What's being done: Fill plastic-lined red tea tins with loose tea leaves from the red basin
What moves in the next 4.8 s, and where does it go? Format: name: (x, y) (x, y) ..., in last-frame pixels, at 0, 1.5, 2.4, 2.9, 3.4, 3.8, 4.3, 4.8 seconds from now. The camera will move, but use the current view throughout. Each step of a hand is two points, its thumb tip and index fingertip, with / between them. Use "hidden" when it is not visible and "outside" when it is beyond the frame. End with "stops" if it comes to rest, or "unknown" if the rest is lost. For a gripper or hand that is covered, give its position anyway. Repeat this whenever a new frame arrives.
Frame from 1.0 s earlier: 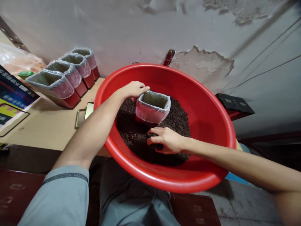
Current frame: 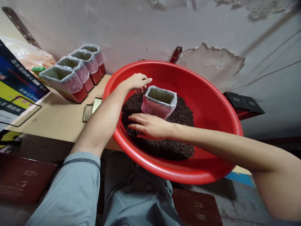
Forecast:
left hand: (150, 80)/(149, 85) (152, 84)/(149, 89) (151, 84)/(149, 88) (152, 84)/(147, 90) (151, 85)/(149, 88) (151, 84)/(149, 89) (152, 84)/(149, 88) (156, 87)/(151, 95)
right hand: (137, 133)/(129, 124) (165, 138)/(153, 133) (166, 96)/(159, 68) (164, 152)/(164, 126) (173, 142)/(163, 129) (175, 103)/(167, 87) (160, 89)/(160, 80) (167, 132)/(178, 130)

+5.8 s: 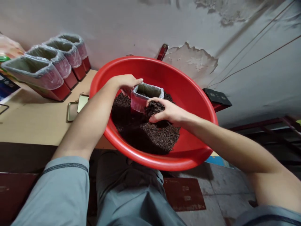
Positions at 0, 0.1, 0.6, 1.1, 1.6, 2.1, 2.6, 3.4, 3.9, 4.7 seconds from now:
left hand: (145, 83)/(140, 91) (144, 82)/(140, 90) (141, 81)/(139, 89) (141, 82)/(140, 89) (144, 83)/(141, 90) (142, 82)/(139, 90) (142, 83)/(141, 90) (143, 82)/(142, 92) (142, 66)/(139, 78) (141, 67)/(139, 79)
right hand: (150, 120)/(146, 107) (151, 106)/(148, 93) (141, 81)/(144, 75) (144, 90)/(145, 75) (144, 152)/(130, 138) (149, 151)/(135, 144) (148, 111)/(145, 98) (148, 109)/(142, 99) (145, 103)/(140, 99) (143, 102)/(135, 95)

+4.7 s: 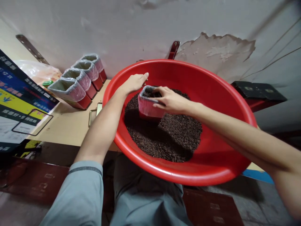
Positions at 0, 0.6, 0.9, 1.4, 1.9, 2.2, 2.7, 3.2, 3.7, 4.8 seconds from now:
left hand: (148, 73)/(147, 84) (148, 72)/(148, 83) (148, 74)/(148, 84) (153, 82)/(151, 89) (154, 90)/(150, 95) (155, 90)/(149, 96) (155, 90)/(149, 96) (152, 83)/(150, 91) (144, 78)/(145, 85) (148, 84)/(146, 89)
right hand: (152, 107)/(144, 100) (154, 111)/(145, 102) (154, 110)/(144, 102) (154, 112)/(146, 103) (162, 122)/(163, 115) (166, 148)/(161, 130) (168, 144)/(159, 133) (155, 93)/(155, 78) (152, 95)/(150, 88) (159, 157)/(152, 143)

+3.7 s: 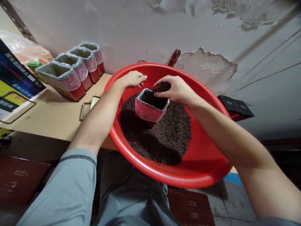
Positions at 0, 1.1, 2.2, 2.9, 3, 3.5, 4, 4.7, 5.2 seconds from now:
left hand: (147, 77)/(146, 84) (150, 84)/(146, 88) (149, 84)/(147, 89) (153, 85)/(151, 92) (155, 88)/(152, 93) (168, 99)/(161, 90) (169, 107)/(167, 92) (169, 106)/(166, 93) (150, 68)/(147, 78)
right hand: (154, 95)/(153, 88) (151, 155)/(145, 141) (151, 103)/(146, 90) (153, 111)/(147, 100) (151, 110)/(146, 99) (174, 92)/(172, 94) (177, 95)/(176, 95) (166, 117)/(174, 108) (170, 109)/(169, 104)

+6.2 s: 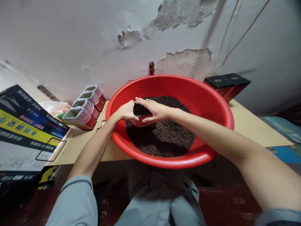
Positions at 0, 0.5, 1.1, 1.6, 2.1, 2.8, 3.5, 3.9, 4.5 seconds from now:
clear plastic liner bag: (143, 117) (139, 119) (140, 118) (142, 112) (140, 113) (139, 103) (139, 105) (141, 111) (147, 111)
left hand: (138, 120)/(137, 105) (138, 122)/(135, 103) (140, 123)/(133, 99) (142, 122)/(134, 96) (133, 105)/(132, 113) (130, 109)/(126, 109) (134, 106)/(136, 105) (137, 124)/(137, 109) (153, 124)/(143, 108)
right hand: (142, 122)/(134, 100) (140, 120)/(133, 104) (140, 121)/(137, 96) (143, 119)/(141, 93) (145, 103)/(145, 107) (150, 99)/(151, 99) (133, 112)/(134, 108) (133, 109)/(134, 107) (140, 106)/(139, 107)

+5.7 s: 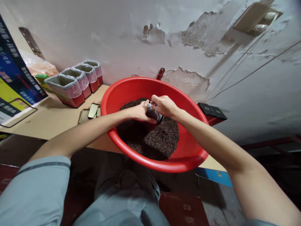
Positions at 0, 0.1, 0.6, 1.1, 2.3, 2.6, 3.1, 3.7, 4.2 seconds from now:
red tea tin: (151, 117) (151, 119) (153, 119) (154, 117) (146, 120) (149, 119) (155, 117) (156, 121) (153, 123)
black tin lid: hidden hidden hidden hidden (83, 73) (157, 101) (157, 110) (156, 115) (154, 116)
right hand: (152, 105)/(151, 105) (150, 108)/(151, 108) (159, 120)/(152, 113) (155, 117)/(154, 115) (153, 116)/(153, 117) (154, 126)/(153, 115) (154, 124)/(153, 119) (148, 125)/(161, 102) (150, 124)/(158, 104)

